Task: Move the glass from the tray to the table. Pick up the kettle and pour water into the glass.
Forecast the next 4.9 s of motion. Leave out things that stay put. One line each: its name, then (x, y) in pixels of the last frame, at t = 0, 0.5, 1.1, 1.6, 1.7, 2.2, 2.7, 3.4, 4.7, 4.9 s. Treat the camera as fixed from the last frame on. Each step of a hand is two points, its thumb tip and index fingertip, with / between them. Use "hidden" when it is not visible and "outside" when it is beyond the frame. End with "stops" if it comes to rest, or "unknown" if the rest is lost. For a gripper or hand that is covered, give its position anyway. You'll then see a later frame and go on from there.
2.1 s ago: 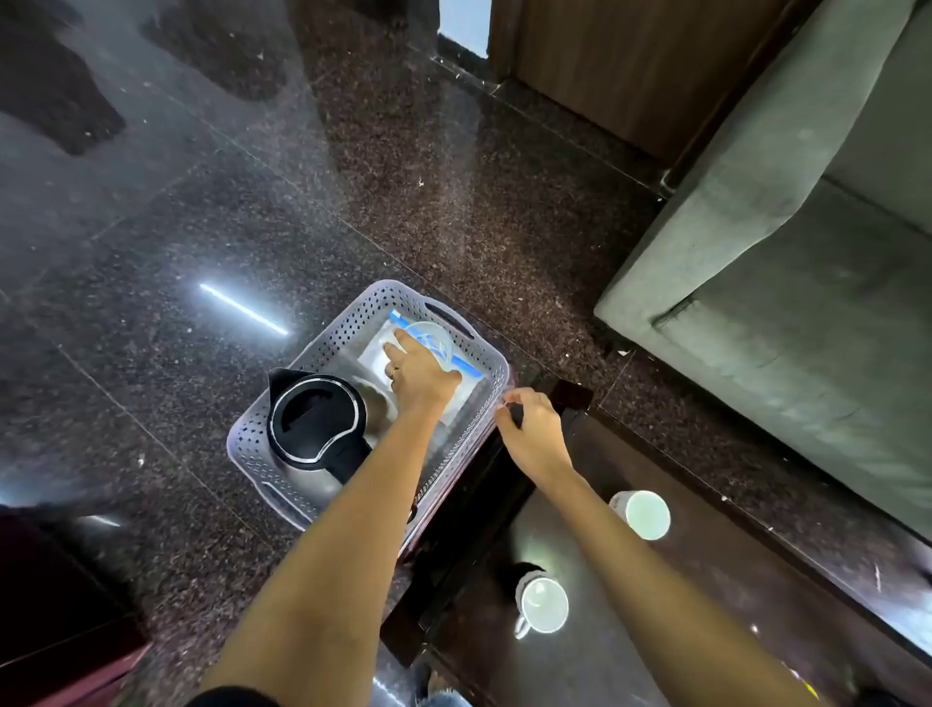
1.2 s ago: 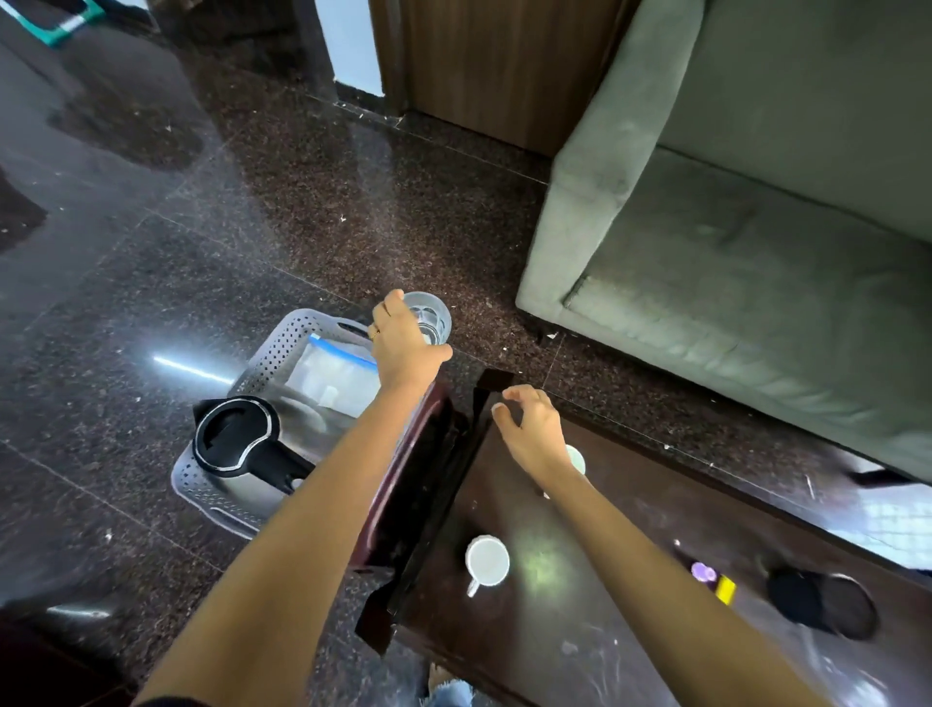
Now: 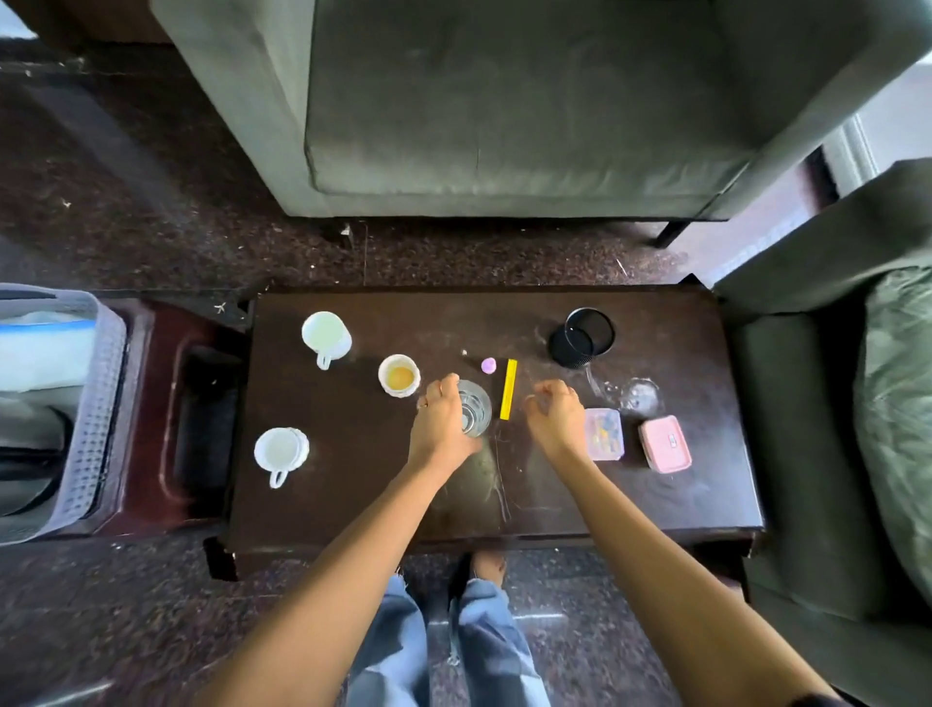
clear drinking glass: (470, 408) (475, 457) (474, 457) (462, 460) stops
steel kettle with black lid and handle: (26, 455) (26, 455) (26, 455) (26, 455) (26, 455) (26, 455) (25, 435) (50, 417) (549, 493) (548, 510)
left hand: (481, 442)/(457, 380) (479, 486)/(467, 426) (487, 466)/(453, 407) (242, 378)/(225, 361) (159, 387)/(144, 374) outside outside outside (516, 599)/(486, 500) (533, 609)/(501, 523)
right hand: (534, 402)/(537, 391) (537, 418)/(540, 411) (518, 416)/(520, 408) (335, 354)/(338, 340) (268, 347)/(273, 333) outside outside outside (556, 493)/(610, 542) (542, 497)/(592, 543)

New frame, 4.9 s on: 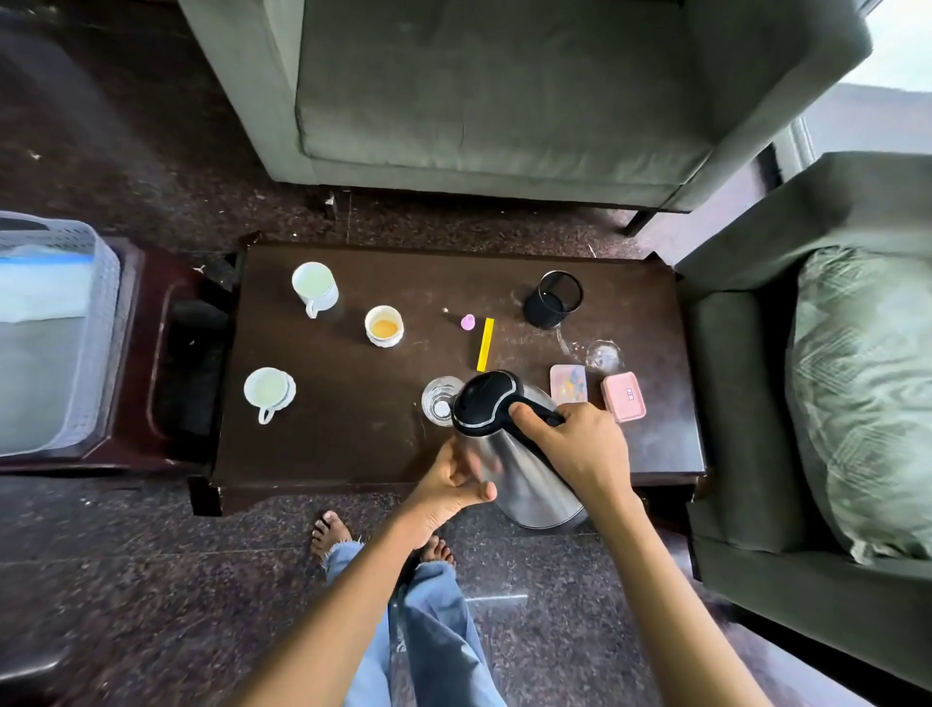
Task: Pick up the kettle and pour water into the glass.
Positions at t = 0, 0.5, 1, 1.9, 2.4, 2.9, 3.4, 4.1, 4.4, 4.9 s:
steel kettle with black lid and handle: (518, 450) (509, 466) (508, 473) (509, 472) (505, 475) (508, 476) stops
left hand: (505, 497)/(477, 446) (488, 453)/(476, 445) (476, 450)/(472, 452) (468, 450)/(478, 458) (466, 447)/(478, 468) (472, 441)/(479, 470) (466, 452)/(482, 473) stops
right hand: (515, 402)/(556, 443) (488, 394)/(528, 428) (483, 395)/(521, 425) (477, 377)/(520, 398) (472, 380)/(511, 400) (475, 378)/(514, 399) (476, 378)/(517, 397) stops

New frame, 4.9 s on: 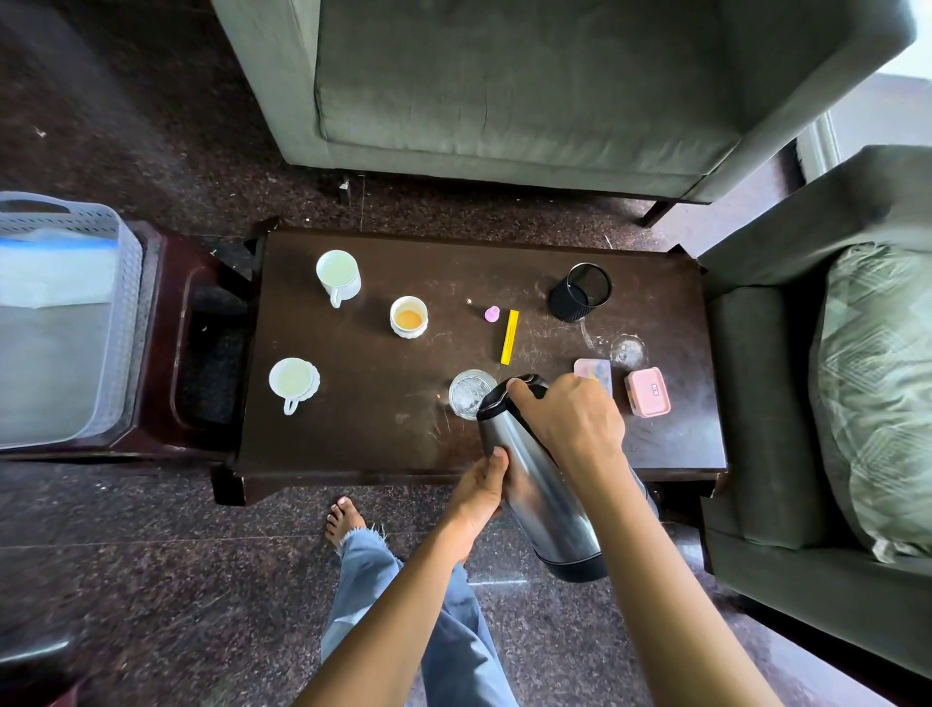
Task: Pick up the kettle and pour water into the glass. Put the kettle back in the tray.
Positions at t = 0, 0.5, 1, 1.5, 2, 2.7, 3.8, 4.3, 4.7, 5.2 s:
steel kettle with black lid and handle: (542, 480) (542, 481) (522, 476) (464, 423) (239, 301) (39, 340) (8, 390) stops
left hand: (501, 448)/(519, 466) (508, 446)/(515, 471) (518, 482)/(482, 445) (345, 399)/(368, 397) (33, 364)/(34, 353) outside (58, 377)/(59, 368) (355, 369)/(366, 364) (416, 386)/(426, 383) (422, 366)/(431, 361)
right hand: (520, 374)/(561, 390) (527, 379)/(564, 400) (549, 436)/(579, 487) (506, 428)/(529, 472) (163, 275)/(213, 333) outside (5, 303)/(58, 277) (407, 368)/(438, 332) (454, 425)/(472, 363) (464, 416)/(476, 359)

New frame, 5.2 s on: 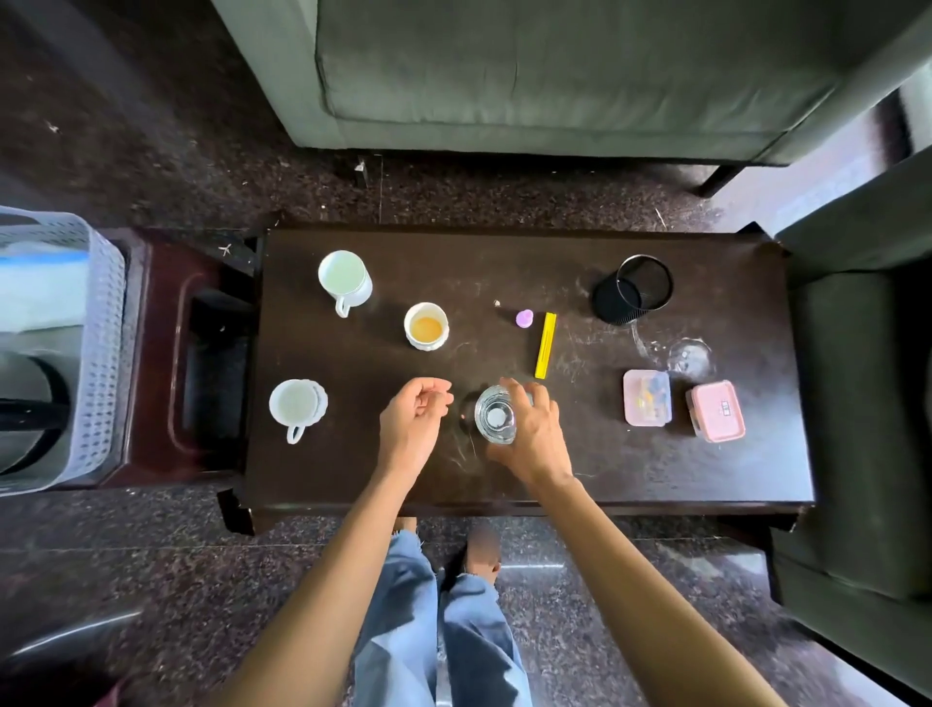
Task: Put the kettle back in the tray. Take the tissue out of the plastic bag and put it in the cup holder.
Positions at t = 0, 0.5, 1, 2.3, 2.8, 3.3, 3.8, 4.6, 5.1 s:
clear drinking glass: (497, 414) (494, 273) (478, 251) (486, 257) stops
clear plastic bag with blue zip: (42, 290) (42, 290) (42, 290) (42, 290) (21, 287) outside (95, 246) (409, 393) (455, 420)
white paper tissues: (41, 297) (41, 297) (41, 297) (41, 297) (26, 296) outside (94, 252) (385, 387) (431, 416)
left hand: (438, 395)/(449, 389) (430, 299)/(439, 293) (425, 278)/(433, 273) (70, 287)/(62, 273) (6, 348)/(15, 336) outside/(2, 318) (115, 282)/(105, 266) (379, 417)/(372, 406) (518, 456)/(497, 435)
right hand: (491, 448)/(505, 380) (483, 307)/(509, 242) (467, 278)/(493, 220) (93, 254)/(64, 202) (66, 327)/(78, 325) (37, 279)/(30, 270) (191, 314)/(173, 317) (463, 399)/(468, 401) (521, 438)/(490, 432)

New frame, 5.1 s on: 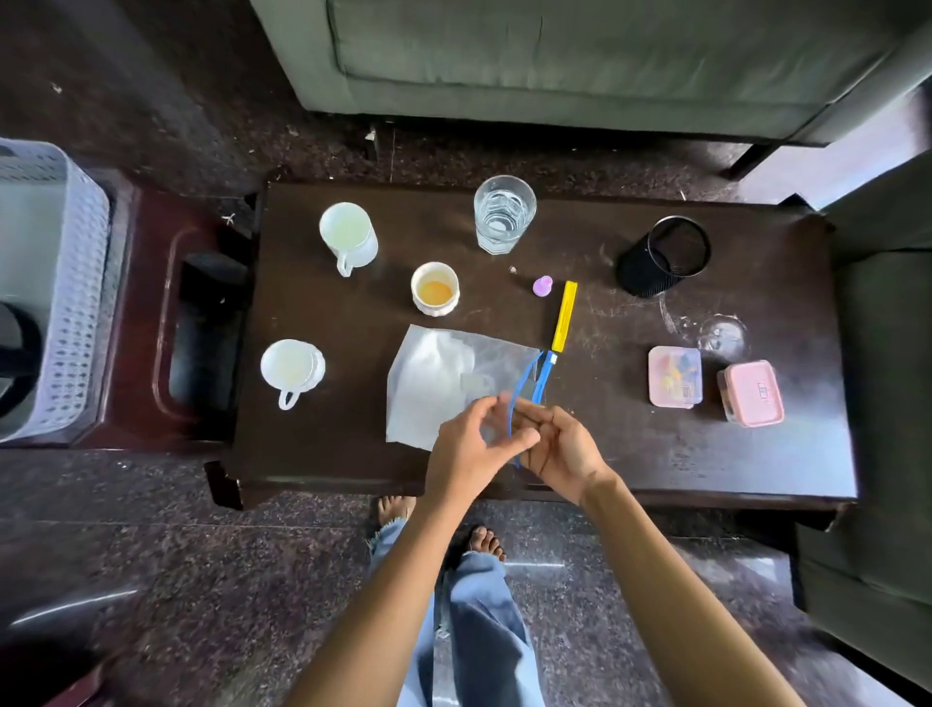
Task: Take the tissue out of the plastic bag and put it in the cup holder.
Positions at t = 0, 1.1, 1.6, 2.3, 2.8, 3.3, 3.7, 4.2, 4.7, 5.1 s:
white paper tissues: (437, 383) hidden (445, 365) (646, 364) (454, 369) (456, 378) (461, 378) (467, 373) (475, 374) (476, 374)
left hand: (533, 428)/(510, 407) (408, 387)/(401, 346) (401, 387)/(395, 346) (424, 381)/(411, 352) (414, 354)/(444, 366) (417, 347)/(447, 362) (410, 351)/(456, 362) (436, 355)/(460, 361) (434, 352)/(464, 354) (456, 370)/(453, 342)

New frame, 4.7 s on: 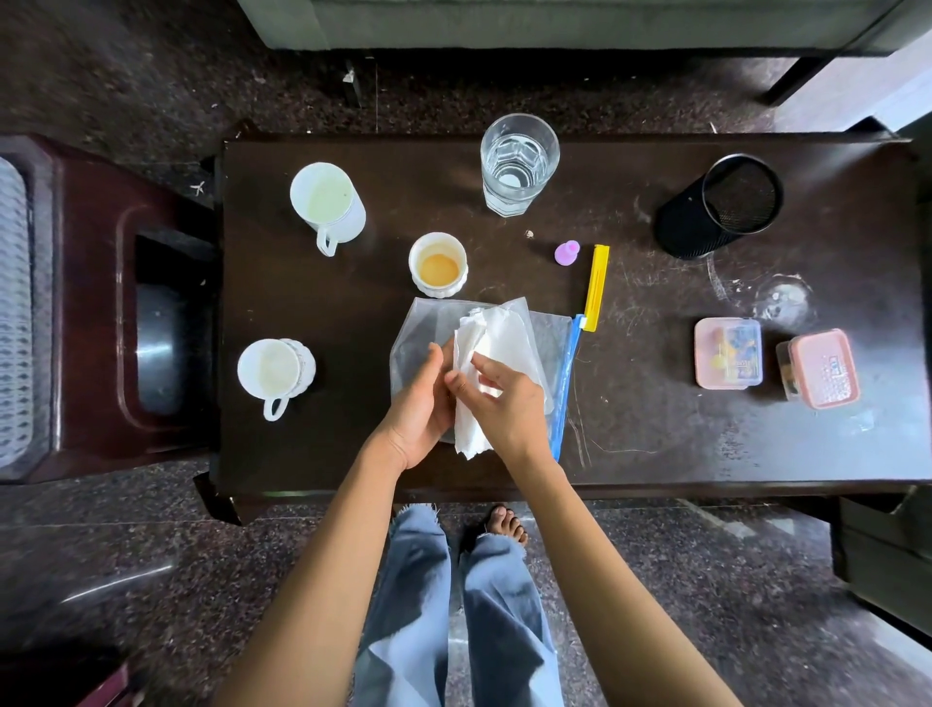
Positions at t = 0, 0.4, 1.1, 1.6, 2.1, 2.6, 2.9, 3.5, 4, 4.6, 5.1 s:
left hand: (442, 345)/(479, 343) (470, 365)/(464, 329) (486, 382)/(474, 343) (439, 367)/(441, 363) (431, 366)/(425, 365) (419, 381)/(420, 369) (419, 381)/(422, 372) (474, 404)/(456, 367) (471, 401)/(462, 346) (506, 377)/(514, 359) (531, 358)/(522, 364)
right hand: (452, 372)/(469, 353) (480, 365)/(463, 386) (478, 368)/(460, 381) (524, 351)/(526, 385) (540, 357)/(565, 336) (422, 401)/(447, 381) (447, 385)/(447, 381) (548, 362)/(540, 366) (499, 384)/(498, 335) (522, 385)/(550, 365) (529, 371)/(541, 371)

